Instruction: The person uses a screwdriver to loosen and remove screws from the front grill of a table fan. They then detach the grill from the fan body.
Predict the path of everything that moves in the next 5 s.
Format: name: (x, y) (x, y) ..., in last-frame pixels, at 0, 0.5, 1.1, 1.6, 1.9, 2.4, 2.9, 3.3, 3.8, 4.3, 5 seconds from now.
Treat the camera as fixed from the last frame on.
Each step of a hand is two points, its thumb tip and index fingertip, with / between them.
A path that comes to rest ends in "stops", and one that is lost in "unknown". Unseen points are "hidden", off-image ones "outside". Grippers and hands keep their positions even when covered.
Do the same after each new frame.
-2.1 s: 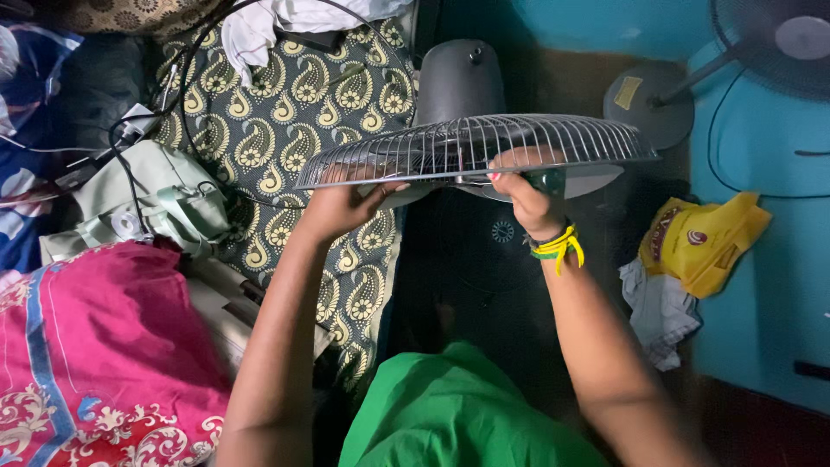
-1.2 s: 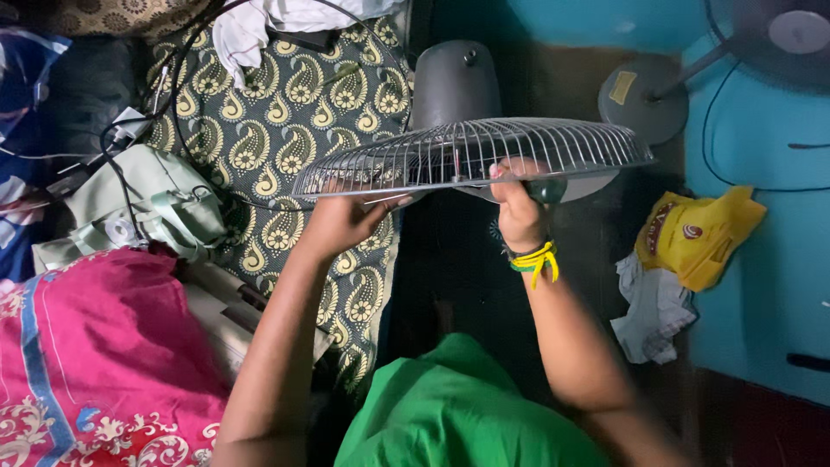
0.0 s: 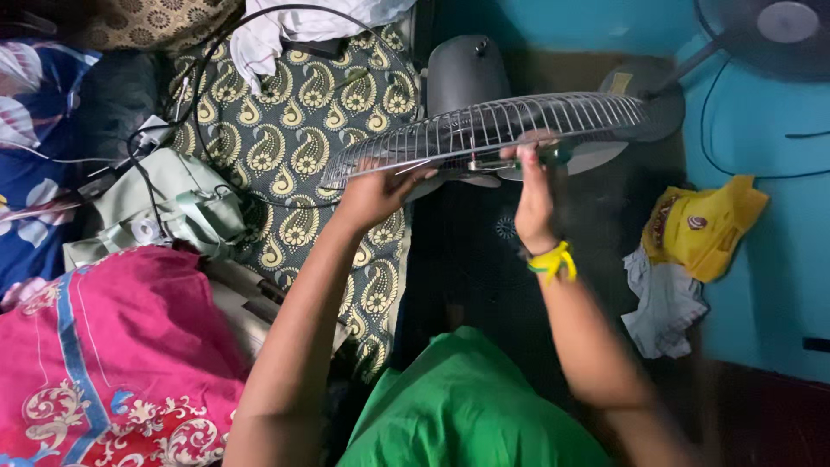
green-handled screwdriver: (532, 157) (534, 179) (550, 180) (547, 158) (526, 158) (494, 158) (492, 161) (518, 165) (548, 169) (578, 173) (544, 201)
left hand: (425, 179)/(430, 166) (424, 182)/(426, 170) (418, 194)/(426, 177) (415, 203)/(437, 179) (416, 201)/(442, 175) (421, 189)/(437, 167) (419, 186)/(422, 175) (422, 185)/(429, 172) (416, 189)/(426, 176) (412, 188)/(419, 178) (411, 176)/(393, 131)
right hand: (526, 151)/(523, 154) (536, 188)/(555, 171) (519, 177)/(504, 151) (509, 170)/(517, 167) (512, 176)/(518, 172) (513, 168)/(520, 163) (516, 171)/(520, 155) (508, 176)/(522, 176) (514, 177)/(521, 175) (519, 180)/(498, 151) (547, 227)/(546, 184)

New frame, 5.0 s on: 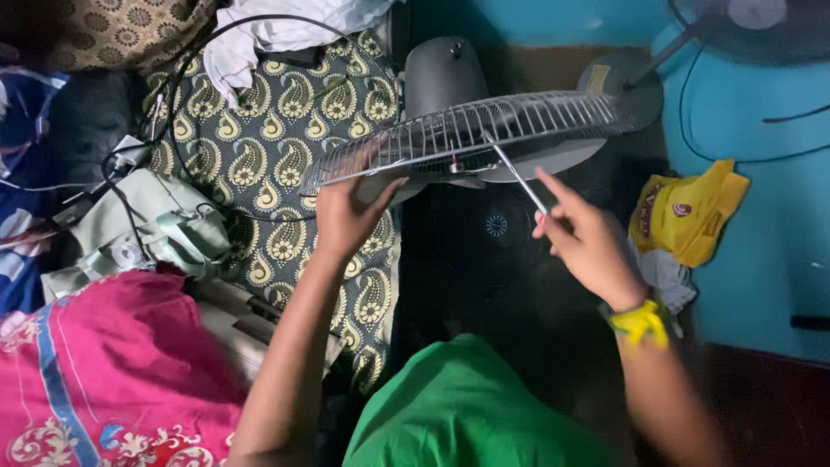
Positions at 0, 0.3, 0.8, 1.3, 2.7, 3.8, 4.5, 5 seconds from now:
green-handled screwdriver: (534, 200) (569, 248) (549, 277) (569, 262) (590, 258) (579, 188) (565, 177) (551, 180)
grey table fan with wire grill: (454, 127) (473, 136) stops
left hand: (400, 184)/(378, 139) (405, 252)/(404, 234) (497, 259)/(500, 234) (491, 235)/(492, 215) (518, 232)/(503, 196) (435, 247)/(441, 239) (429, 249)/(418, 244) (440, 239)/(431, 246)
right hand: (538, 226)/(535, 182) (609, 286)/(552, 252) (600, 307)/(551, 259) (594, 291)/(586, 261) (622, 273)/(630, 265) (597, 205)/(602, 186) (590, 186)/(602, 173) (567, 187)/(582, 171)

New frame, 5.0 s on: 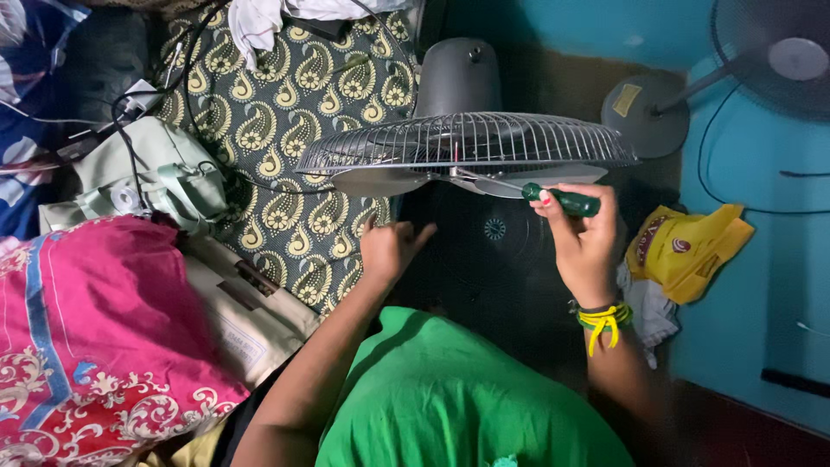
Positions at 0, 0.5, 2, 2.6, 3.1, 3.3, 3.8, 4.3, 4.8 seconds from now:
green-handled screwdriver: (532, 192) (527, 191) (518, 185) (481, 178) (478, 173) (474, 175) hidden hidden hidden
grey table fan with wire grill: (460, 134) (460, 134) (456, 134) (447, 132) (439, 126) (436, 126) (437, 133) stops
left hand: (423, 233)/(412, 238) (423, 224)/(409, 239) (367, 188)/(322, 172) (387, 187)/(364, 163) (391, 180)/(398, 167) (388, 187)/(394, 169) (380, 197)/(399, 180) (382, 203)/(400, 188) (387, 203)/(393, 192)
right hand: (547, 201)/(564, 188) (540, 201)/(557, 188) (531, 197)/(545, 176) (491, 205)/(496, 192) (500, 195)/(504, 185) (504, 197)/(506, 184) (488, 213)/(494, 207) (485, 208)/(490, 210) (488, 205)/(494, 210)

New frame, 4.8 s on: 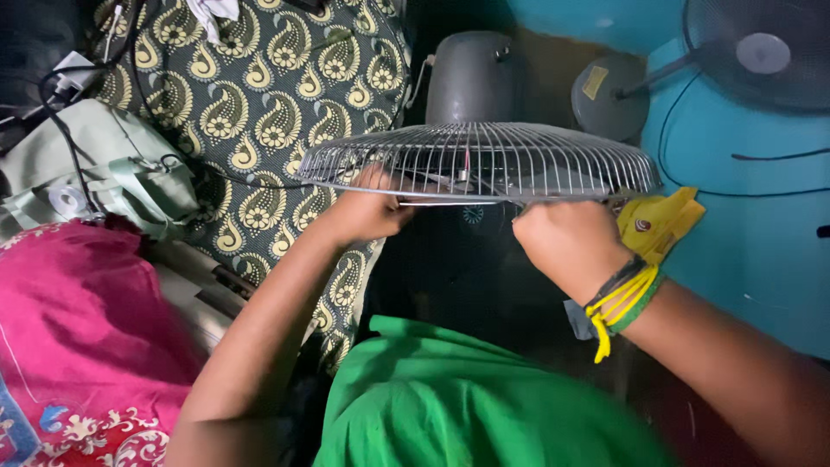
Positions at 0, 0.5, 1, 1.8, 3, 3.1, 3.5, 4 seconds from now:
green-handled screwdriver: hidden (516, 203) hidden hidden (588, 243) (587, 239) hidden hidden
grey table fan with wire grill: (473, 143) (476, 143) (485, 155) (485, 148) (483, 168) (482, 169) (479, 163) (477, 160)
left hand: (408, 215)/(415, 203) (412, 203)/(438, 188) (401, 216)/(422, 200) (398, 205)/(421, 193) (407, 240)/(409, 209) (409, 243)/(442, 228) (412, 245)/(460, 229) (422, 247)/(467, 228)
right hand: (538, 232)/(542, 237) (543, 231)/(546, 218) (564, 238)/(564, 219) (551, 233)/(560, 228) (522, 208)/(545, 203) (522, 207)/(537, 196) (525, 216)/(533, 208) (525, 221)/(546, 238)

